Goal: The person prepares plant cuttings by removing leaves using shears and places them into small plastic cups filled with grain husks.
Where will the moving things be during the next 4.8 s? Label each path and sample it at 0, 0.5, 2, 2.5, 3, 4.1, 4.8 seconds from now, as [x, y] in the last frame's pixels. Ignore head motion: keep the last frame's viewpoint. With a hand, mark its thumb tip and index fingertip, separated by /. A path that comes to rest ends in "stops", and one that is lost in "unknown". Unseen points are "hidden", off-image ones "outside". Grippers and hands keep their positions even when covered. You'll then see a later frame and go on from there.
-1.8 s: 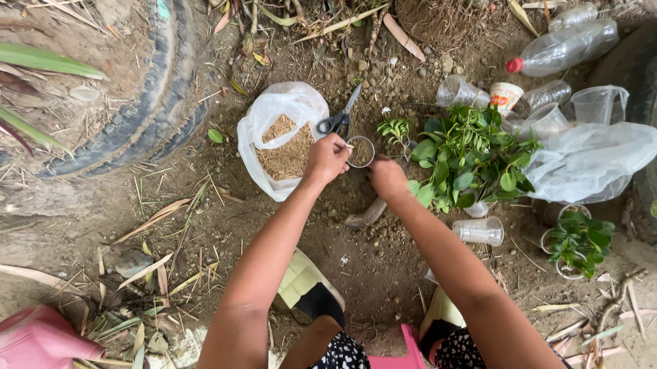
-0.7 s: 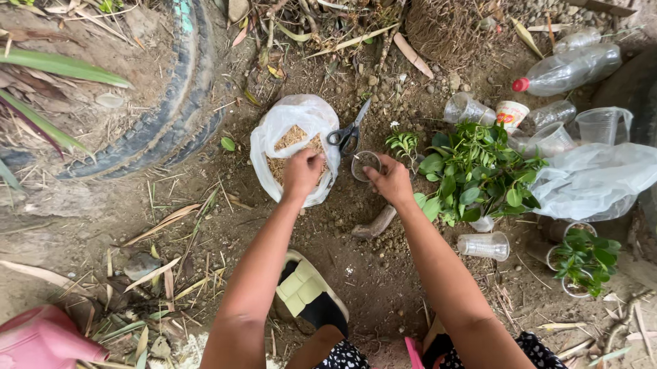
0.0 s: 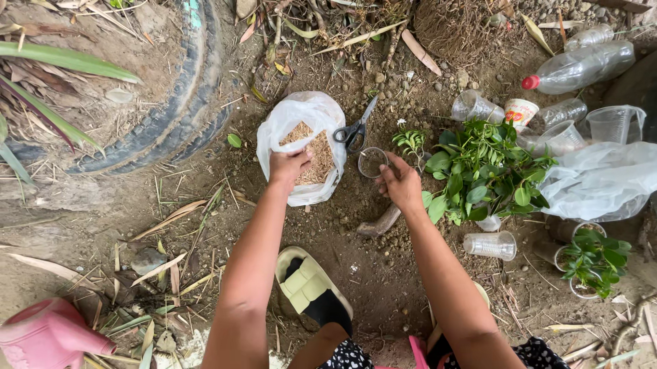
leafy plant cutting with white flower: [410, 142] [410, 142] [410, 142] [407, 145] [452, 167] [481, 247] [484, 246]
knife with curved wooden handle: [394, 210] [394, 210] [394, 210] [394, 210] hidden [441, 164] [478, 178]
left hand: [311, 153]/[307, 143] [375, 161]/[378, 152] [368, 156]/[364, 155] [352, 139]/[348, 144] [404, 216]/[395, 190] [418, 181]/[421, 176] [455, 192]/[467, 162]
right hand: [382, 167]/[386, 152] [389, 165]/[388, 152] [380, 161]/[387, 152] [421, 164]/[425, 161] [457, 164]/[455, 157] [493, 197]/[480, 188] [481, 200]/[470, 196]

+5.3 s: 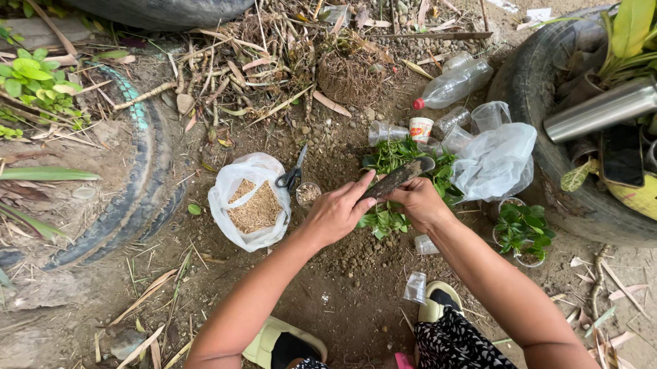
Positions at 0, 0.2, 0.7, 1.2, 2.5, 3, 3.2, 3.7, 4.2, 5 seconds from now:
leafy plant cutting with white flower: [385, 220] [387, 218] [395, 213] [400, 207] [399, 218] [401, 215] [401, 213] [380, 205] [326, 183] [298, 175]
knife with curved wooden handle: [388, 183] [391, 184] [358, 154] [367, 164] [380, 170] [388, 179] [385, 181] [352, 179] [342, 197] [329, 222]
left hand: [372, 200]/[372, 168] [376, 201]/[376, 168] [344, 175]/[344, 155] [354, 181]/[353, 154] [362, 189]/[367, 173] [368, 197]/[371, 174] [373, 195]/[378, 169] [343, 198]/[340, 185] [335, 211]/[334, 209] [311, 186]/[309, 185]
right hand: [384, 189]/[380, 183] [384, 191]/[381, 182] [386, 188]/[381, 180] [390, 180]/[387, 173] [386, 195]/[380, 185] [390, 188]/[381, 180] [391, 184]/[383, 176] [373, 183]/[370, 164] [356, 173]/[354, 171] [323, 185]/[318, 185]

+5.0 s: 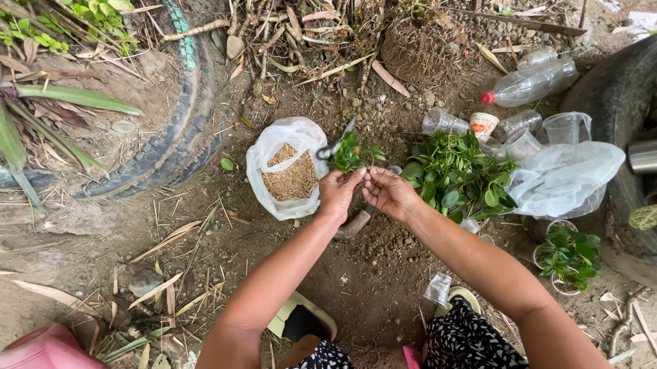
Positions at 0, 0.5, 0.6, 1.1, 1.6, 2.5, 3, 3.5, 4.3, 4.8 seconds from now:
leafy plant cutting with white flower: [350, 155] [340, 159] [344, 161] [348, 166] stops
left hand: [362, 170]/[360, 167] [338, 167]/[332, 161] [341, 166]/[334, 161] [342, 175]/[341, 167] [347, 172]/[346, 167] [345, 175]/[341, 167] [341, 172]/[338, 169] [340, 171]/[337, 170] [348, 180]/[344, 167] [344, 175]/[344, 169]
right hand: [373, 170]/[368, 169] [371, 167]/[372, 164] [368, 173]/[371, 162] [364, 171]/[358, 163] [367, 170]/[361, 163] [384, 203]/[390, 184] [400, 196]/[393, 193] [361, 175]/[359, 173] [365, 180]/[366, 171] [369, 179]/[368, 169]

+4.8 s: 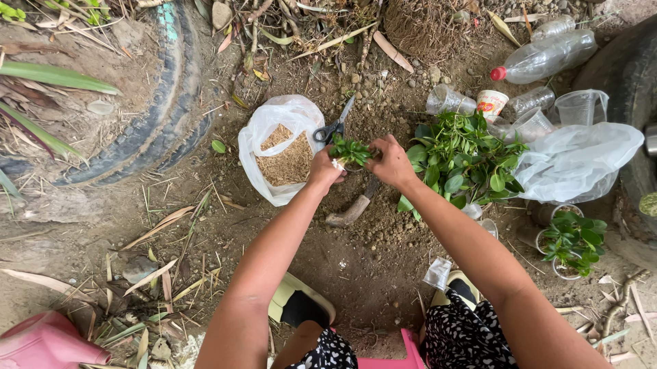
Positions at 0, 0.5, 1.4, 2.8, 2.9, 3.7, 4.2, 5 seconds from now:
small clear plastic cup with soil and husks: [353, 164] [351, 164] [350, 162] [352, 167] [352, 167] [354, 163] [356, 163] [403, 168]
leafy plant cutting with white flower: [351, 152] [349, 152] [349, 149] [350, 162] [349, 160] [348, 156] [352, 151] [402, 155]
left hand: [345, 159]/[345, 152] [343, 160]/[347, 153] [338, 165]/[337, 145] [337, 169]/[341, 153] [335, 166]/[339, 152] [342, 157]/[344, 153] [341, 154]/[345, 154] [382, 161]/[384, 152]
right hand: [372, 164]/[370, 153] [361, 164]/[366, 153] [364, 161]/[366, 150] [363, 154]/[351, 144] [365, 153]/[355, 142] [372, 158]/[367, 152] [371, 149]/[368, 148] [415, 163]/[407, 146]

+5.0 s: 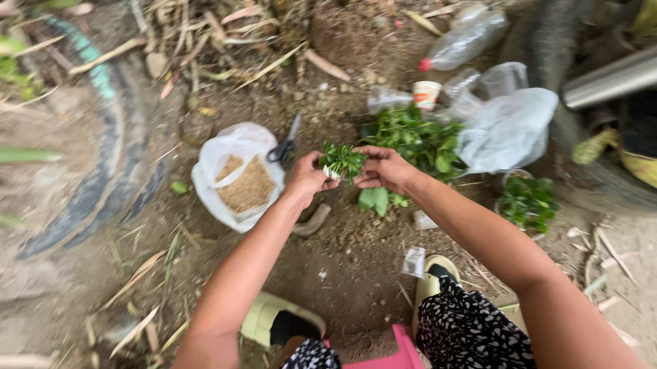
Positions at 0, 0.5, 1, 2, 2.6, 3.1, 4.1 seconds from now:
small clear plastic cup with soil and husks: [347, 172] [515, 196] [514, 210] [522, 209] hidden hidden hidden
leafy plant cutting with white flower: [342, 161] [490, 185] [496, 202] [505, 196] stops
empty clear plastic cup: [463, 107] [463, 107] [463, 107] [463, 107] [470, 115] [438, 124] [361, 179]
left hand: [332, 171]/[332, 161] [466, 186]/[469, 176] [475, 202]/[477, 190] [477, 206]/[478, 190] [470, 109]/[462, 100] [422, 126]/[429, 134] [292, 161]/[283, 158]
right hand: [362, 166]/[352, 152] [523, 195]/[508, 179] [542, 229]/[533, 212] [551, 217]/[547, 197] [518, 176]/[511, 162] [475, 157]/[493, 125] [347, 181]/[355, 165]

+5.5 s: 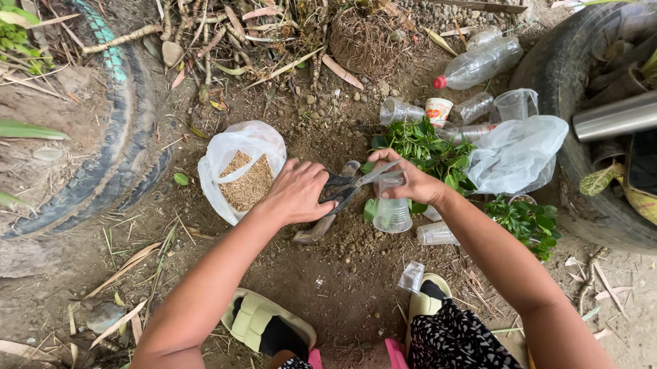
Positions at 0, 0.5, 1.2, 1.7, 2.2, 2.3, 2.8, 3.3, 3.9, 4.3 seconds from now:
black-handled scissors: [354, 183] [368, 182] [372, 183] [374, 182] [372, 179] [363, 164] [344, 155] [356, 159] stops
empty clear plastic cup: [392, 202] [404, 200] [410, 201] [408, 199] [401, 194] [390, 176] [373, 160] [391, 165] [391, 167] [387, 168]
left hand: [334, 203]/[322, 177] [344, 198]/[332, 171] [343, 197]/[332, 175] [347, 197]/[333, 181] [343, 196]/[333, 196] [350, 187]/[343, 192] [359, 162]/[366, 175] [333, 181]/[314, 166] [335, 180]/[320, 161] [333, 180]/[319, 169]
right hand: [384, 197]/[370, 160] [397, 195]/[374, 147] [400, 199]/[371, 147] [402, 195]/[373, 143] [391, 186]/[375, 134] [382, 169]/[387, 117] [361, 164]/[370, 129] [376, 158]/[383, 139] [374, 162]/[380, 142] [369, 164]/[375, 144]

